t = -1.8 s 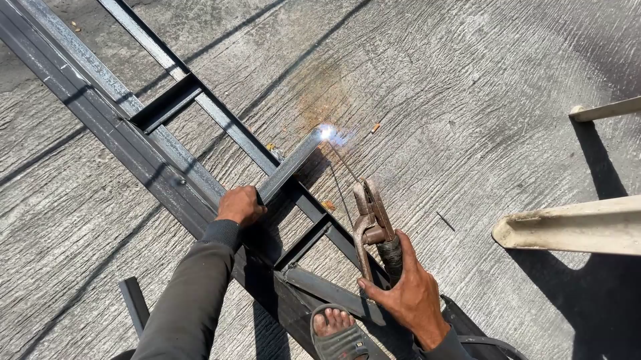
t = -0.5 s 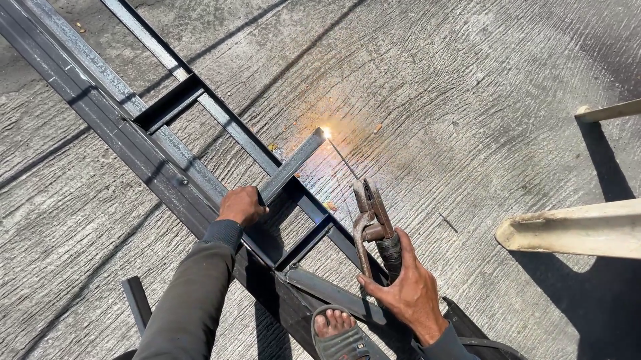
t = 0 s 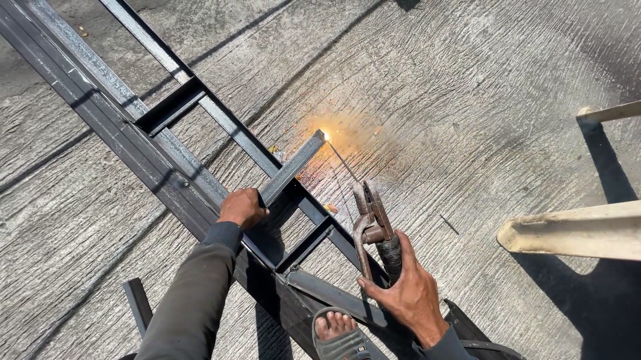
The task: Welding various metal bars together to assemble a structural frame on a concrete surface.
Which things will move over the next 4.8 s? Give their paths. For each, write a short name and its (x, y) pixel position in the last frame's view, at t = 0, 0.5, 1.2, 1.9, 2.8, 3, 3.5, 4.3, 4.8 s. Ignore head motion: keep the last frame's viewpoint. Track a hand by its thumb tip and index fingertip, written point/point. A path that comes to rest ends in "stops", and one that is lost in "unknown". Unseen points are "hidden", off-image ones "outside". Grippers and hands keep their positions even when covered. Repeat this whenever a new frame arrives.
grey steel angle bar: (248, 207) (250, 207) (225, 208) (224, 174) (240, 175) (242, 174) (242, 176) (238, 181) (247, 172)
welding electrode holder with rod: (381, 231) (414, 183) (412, 169) (402, 176) stops
left hand: (267, 214)/(255, 209) (261, 215)/(255, 205) (237, 221)/(230, 203) (227, 189)/(226, 184) (232, 176)/(239, 184) (230, 179)/(237, 186) (236, 183)/(239, 186) (232, 176)/(240, 178) (242, 179)/(237, 165)
right hand: (359, 285)/(401, 231) (400, 218)/(428, 197) (406, 201)/(417, 175) (402, 254)/(412, 234) (396, 254)/(405, 235) (398, 252)/(408, 234) (386, 239)/(396, 220) (409, 246)/(411, 225) (382, 254)/(389, 235)

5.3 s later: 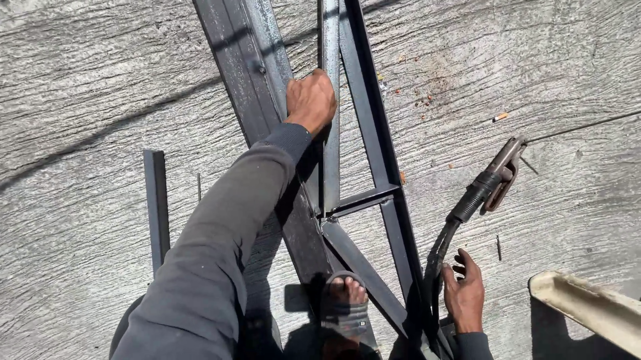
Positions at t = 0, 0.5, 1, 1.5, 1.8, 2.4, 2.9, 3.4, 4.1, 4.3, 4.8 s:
grey steel angle bar: (330, 98) (323, 94) (323, 98) (338, 79) (260, 61) (309, 132) (314, 136) (308, 131) stops
welding electrode holder with rod: (491, 178) (491, 178) (491, 178) (491, 178) (491, 178) (487, 180) (505, 192) (507, 285) (429, 251) stops
left hand: (326, 95)/(325, 90) (317, 93)/(313, 76) (315, 87)/(316, 75) (335, 61)/(323, 46) (262, 72)/(252, 71) (332, 151)/(331, 116) (337, 152)/(337, 123) (312, 122)/(332, 115) (314, 126)/(322, 126) (318, 131)/(324, 126) (326, 141)/(325, 132)
right hand: (445, 264)/(461, 249) (442, 256)/(457, 240) (442, 252)/(456, 237) (447, 252)/(463, 236) (452, 249)/(466, 235) (460, 214)/(492, 203) (506, 214)/(514, 213) (511, 330)/(518, 291) (457, 293)/(464, 266) (456, 289)/(463, 260) (458, 289)/(463, 259)

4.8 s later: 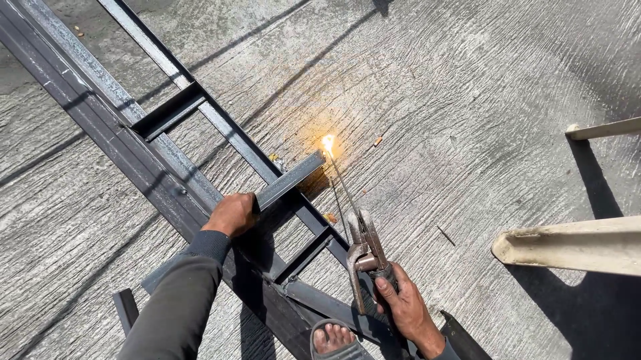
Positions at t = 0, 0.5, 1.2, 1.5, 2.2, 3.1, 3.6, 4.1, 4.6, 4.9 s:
left hand: (253, 219)/(249, 212) (254, 220)/(249, 211) (253, 219)/(252, 211) (254, 220)/(252, 209) (256, 220)/(249, 211) (254, 219)/(251, 210) (254, 220)/(250, 205) (254, 220)/(250, 209) (255, 220)/(251, 207) (254, 221)/(252, 198)
right hand: (380, 281)/(390, 257) (380, 279)/(394, 255) (381, 277)/(393, 254) (379, 276)/(394, 252) (375, 275)/(390, 250) (376, 271)/(391, 248) (375, 273)/(377, 252) (375, 269)/(387, 246) stops

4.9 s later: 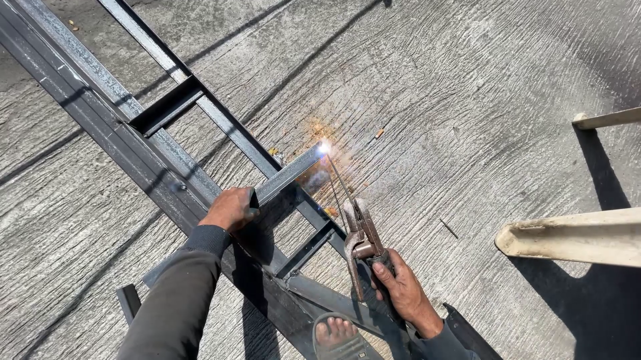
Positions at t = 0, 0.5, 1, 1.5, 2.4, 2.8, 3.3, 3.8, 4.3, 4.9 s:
grey steel angle bar: (236, 212) (236, 212) (236, 211) (237, 212) (231, 184) (232, 186) (240, 183) stops
welding electrode holder with rod: (368, 248) (368, 249) (368, 243) (384, 233) (426, 215) (424, 216) (417, 217) (416, 217) (416, 222) (407, 215)
left hand: (254, 216)/(252, 193) (254, 216)/(251, 203) (244, 209)/(248, 205) (240, 204)/(246, 206) (235, 194)/(237, 188) (197, 178)/(204, 154) (232, 179)/(234, 185) (234, 186)/(239, 180) (234, 183)/(234, 179) (232, 182)/(237, 184)
right hand: (377, 265)/(392, 243) (377, 266)/(392, 244) (377, 260)/(392, 239) (390, 252)/(404, 234) (420, 225)/(433, 222) (420, 230)/(430, 226) (412, 230)/(421, 227) (411, 231)/(425, 226) (410, 236)/(423, 233) (400, 228)/(416, 225)

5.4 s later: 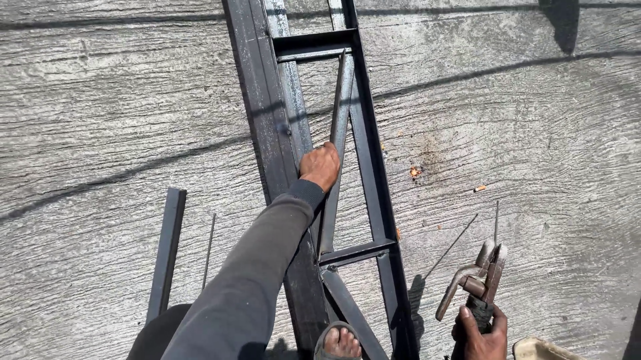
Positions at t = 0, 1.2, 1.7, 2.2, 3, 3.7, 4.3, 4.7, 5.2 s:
welding electrode holder with rod: (484, 290) outside (557, 318) outside outside outside outside outside outside
left hand: (328, 155)/(326, 145) (327, 160)/(333, 167) (328, 159)/(330, 170) (327, 160)/(333, 166) (327, 160)/(327, 159) stops
right hand: (464, 308)/(485, 305) outside (581, 334)/(546, 294) outside outside outside outside outside outside

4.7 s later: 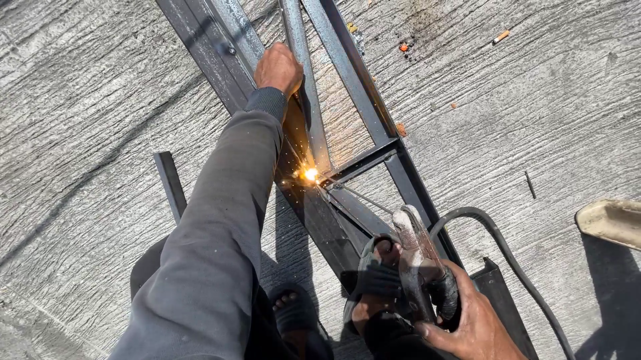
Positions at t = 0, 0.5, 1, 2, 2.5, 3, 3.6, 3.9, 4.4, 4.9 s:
welding electrode holder with rod: (426, 268) (421, 271) (418, 271) (446, 248) outside outside outside outside outside outside
left hand: (290, 65)/(289, 61) (291, 65)/(290, 61) (289, 65)/(291, 64) (285, 60)/(292, 62) (295, 59)/(299, 56) (293, 52)/(301, 57) (298, 51)/(297, 42) (294, 59)/(301, 60) (299, 56)/(301, 55) (300, 55)/(301, 53)
right hand: (416, 323)/(437, 257) (416, 327)/(435, 261) (412, 327)/(423, 264) (441, 300)/(458, 238) outside (355, 31)/outside (339, 28)/outside (332, 19)/outside (331, 14)/outside (330, 16)/outside

